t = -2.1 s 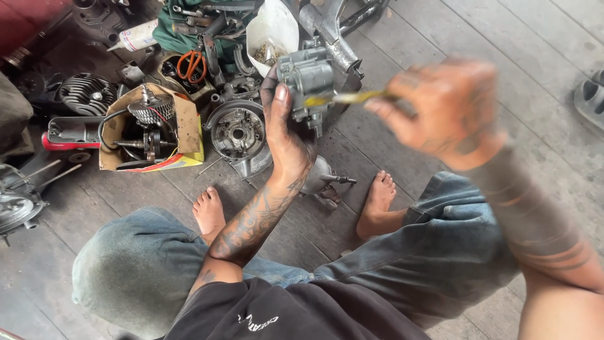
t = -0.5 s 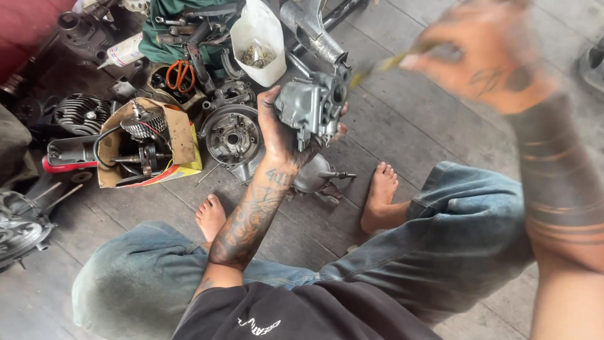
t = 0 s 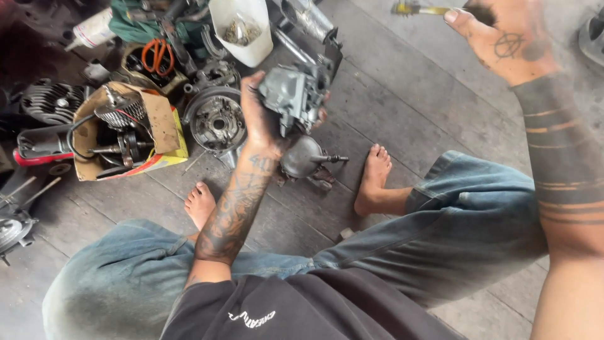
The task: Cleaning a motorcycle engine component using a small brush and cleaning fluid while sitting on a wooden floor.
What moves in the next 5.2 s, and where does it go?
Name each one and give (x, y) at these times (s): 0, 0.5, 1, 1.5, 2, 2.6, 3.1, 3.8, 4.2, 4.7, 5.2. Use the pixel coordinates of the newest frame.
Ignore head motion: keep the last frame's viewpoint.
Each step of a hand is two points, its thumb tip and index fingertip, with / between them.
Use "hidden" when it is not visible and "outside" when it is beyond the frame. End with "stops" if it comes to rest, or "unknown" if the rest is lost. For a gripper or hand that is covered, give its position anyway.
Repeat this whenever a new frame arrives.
silver carburetor: (294, 94) (242, 107) (250, 112) (240, 112) (250, 108) (260, 106) (250, 102) (243, 110) (245, 110) (249, 114) (237, 109)
small yellow brush: (436, 10) (320, 139) (305, 144) (319, 151) (393, 124) (420, 130) (419, 116) (353, 109) (351, 111) (291, 122) (396, 118)
round metal bowl cover with spout: (302, 157) (302, 157) (303, 152) (307, 154) (373, 117) (396, 125) stops
left hand: (262, 77)/(305, 69) (208, 98)/(235, 86) (218, 99)/(231, 95) (207, 98)/(216, 97) (216, 94)/(231, 91) (233, 93)/(248, 87) (220, 88)/(237, 82) (214, 94)/(233, 87) (219, 95)/(244, 86) (220, 99)/(231, 98) (212, 95)/(235, 85)
right hand: (442, 30)/(460, 24) (324, 165)/(335, 145) (306, 178)/(316, 146) (332, 168)/(333, 157) (386, 138)/(383, 136) (408, 145)/(406, 145) (402, 125)/(411, 120) (348, 122)/(350, 117) (351, 116)/(351, 116) (304, 125)/(301, 121) (392, 132)/(394, 127)

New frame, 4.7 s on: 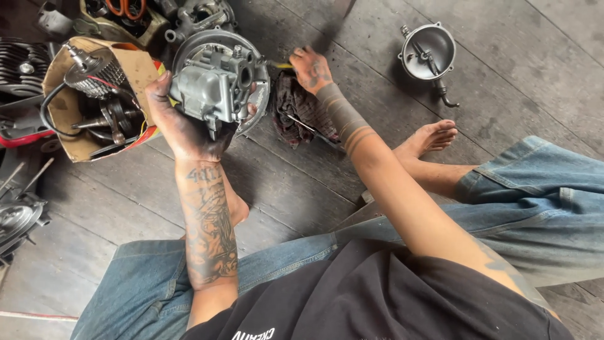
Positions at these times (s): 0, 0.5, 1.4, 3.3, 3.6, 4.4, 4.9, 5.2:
silver carburetor: (213, 90) (193, 89) (182, 83) (142, 85) (151, 88) (83, 104) (68, 105) (78, 96)
small yellow brush: (283, 66) (423, 37) (301, 47) hidden (315, 85) (267, 132) (272, 87) (308, 64)
round engine crankcase half: (241, 71) (241, 71) (241, 71) (241, 71) (241, 71) (241, 71) (224, 79) (254, 71)
dirty checked rag: (296, 113) (296, 113) (296, 113) (296, 113) (296, 113) (238, 172) (290, 191) (290, 191)
slim metal hand tool: (313, 131) (313, 131) (313, 131) (313, 131) (313, 131) (290, 208) stops
left hand: (162, 79)/(181, 70) (144, 80)/(181, 48) (127, 79)/(165, 46) (76, 87)/(103, 61) (84, 91)/(109, 67) (13, 118)/(55, 65) outside/(26, 74) (9, 113)/(34, 78)
right hand: (301, 68)/(295, 62) (416, 58)/(420, 51) (297, 78)/(298, 66) outside (302, 102)/(323, 76) (254, 152)/(262, 138) (257, 106)/(268, 97) (296, 89)/(301, 75)

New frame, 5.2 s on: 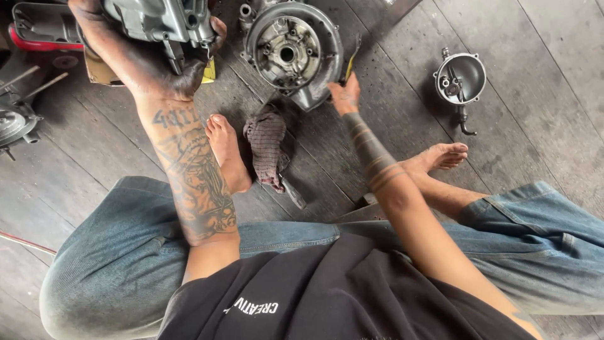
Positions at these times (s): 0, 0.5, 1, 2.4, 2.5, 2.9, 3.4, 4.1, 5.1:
silver carburetor: (162, 17) (213, 22) (256, 38) (360, 68) (355, 64) (362, 70) (348, 56) (348, 48) (327, 60)
small yellow brush: (350, 66) (388, 85) (415, 75) outside (515, 8) (481, 41) (491, 3) (483, 45) (470, 44)
round engine crankcase half: (293, 55) (338, 89) (360, 99) (400, 160) stops
left hand: (93, 8)/outside (154, 0)/outside (203, 2)/outside (314, 37)/(388, 33) (310, 33)/(377, 25) (320, 32)/(385, 25) (295, 25)/(374, 12) (294, 22)/(350, 2) (287, 19)/(362, 14)
right hand: (331, 86)/(339, 75) (384, 109)/(382, 91) (407, 94)/(420, 91) (548, 8)/outside (535, 3)/outside (524, 26)/(534, 11) (519, 13)/outside (502, 57)/(504, 29) (496, 40)/(496, 20)

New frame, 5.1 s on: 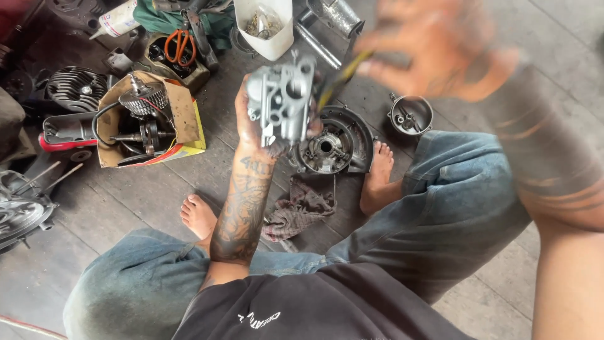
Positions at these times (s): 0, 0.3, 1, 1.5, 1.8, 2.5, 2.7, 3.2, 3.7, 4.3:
silver carburetor: (281, 98) (278, 93) (294, 83) (297, 86) (301, 96) (311, 100) (325, 105) (325, 108) (326, 106) (332, 107)
small yellow brush: (351, 69) (388, 41) (349, 52) (342, 64) (345, 64) (349, 85) (371, 29) (368, 44) (345, 72) (352, 86)
left hand: (249, 76)/(298, 67) (255, 76)/(303, 67) (273, 75)/(318, 70) (261, 74)/(287, 68) (266, 76)/(282, 72) (275, 74)/(327, 72) (281, 74)/(326, 84) (290, 81)/(336, 88) (289, 77)/(335, 83) (301, 83)/(329, 81)
right hand: (365, 64)/(359, 54) (409, 24)/(415, 16) (355, 62)/(354, 46) (345, 64)/(344, 49) (353, 57)/(359, 45) (360, 66)/(362, 52) (374, 45)/(377, 32) (375, 56)/(378, 49) (368, 69)/(363, 57) (366, 70)/(362, 60)

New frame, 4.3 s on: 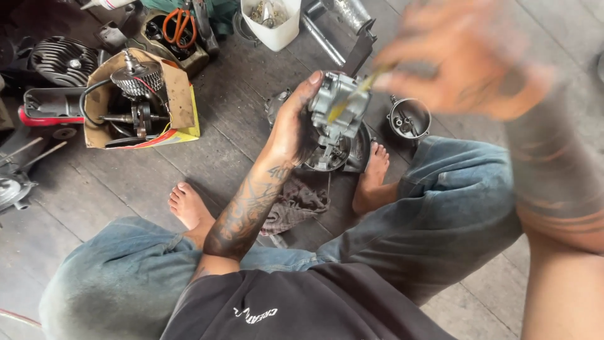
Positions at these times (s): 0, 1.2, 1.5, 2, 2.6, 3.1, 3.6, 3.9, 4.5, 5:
silver carburetor: (338, 108) (322, 94) (321, 94) (322, 100) (298, 75) (287, 68) (272, 72) (270, 68) (259, 66) (263, 76)
small yellow brush: (363, 88) (367, 67) (358, 88) (360, 82) (353, 81) (333, 94) (350, 63) (345, 71) (330, 82) (377, 18)
left hand: (310, 79)/(337, 80) (295, 84)/(315, 66) (295, 85)/(315, 64) (301, 88)/(320, 69) (265, 68)/(291, 51) (248, 69)/(274, 54) (242, 78)/(260, 56) (241, 75)/(256, 53) (237, 73)/(237, 47) (223, 80)/(253, 39)
right hand: (380, 74)/(377, 63) (381, 71)/(382, 61) (375, 70)/(378, 60) (378, 77)/(377, 65) (372, 73)/(370, 62) (340, 89)/(350, 73) (355, 71)/(361, 61) (348, 75)/(353, 68) (338, 66)/(349, 56) (384, 28)/(390, 21)

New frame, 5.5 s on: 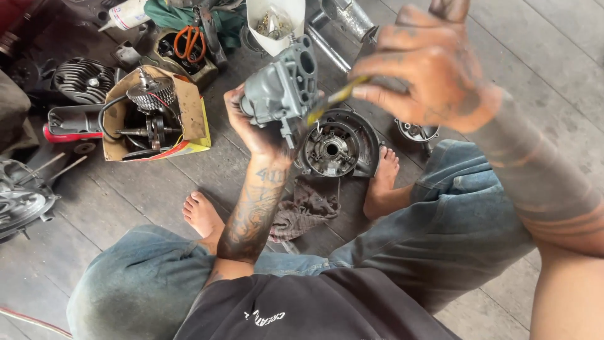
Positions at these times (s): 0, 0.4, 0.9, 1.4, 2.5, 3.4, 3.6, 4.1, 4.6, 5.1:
silver carburetor: (280, 87) (294, 83) (296, 88) (304, 103) (319, 110) (299, 100) (302, 102) (324, 109) (330, 117) (332, 122)
small yellow brush: (343, 93) (373, 53) (372, 52) (364, 77) (392, 38) (372, 58) (407, 14) (371, 53) (361, 83) (377, 89)
left hand: (238, 91)/(266, 76) (255, 85)/(269, 75) (254, 72)/(283, 72) (278, 78)/(308, 70) (289, 84)/(305, 95) (280, 98)/(292, 61) (280, 100)/(287, 59) (306, 109)/(307, 66) (310, 108)/(306, 62) (310, 104)/(319, 68)
right hand: (359, 79)/(360, 72) (377, 63)/(382, 56) (379, 62)/(382, 53) (378, 74)/(383, 65) (397, 55)/(404, 47) (387, 57)/(393, 48) (412, 33)/(424, 21) (383, 60)/(393, 48) (375, 70)/(380, 54) (386, 73)/(390, 61)

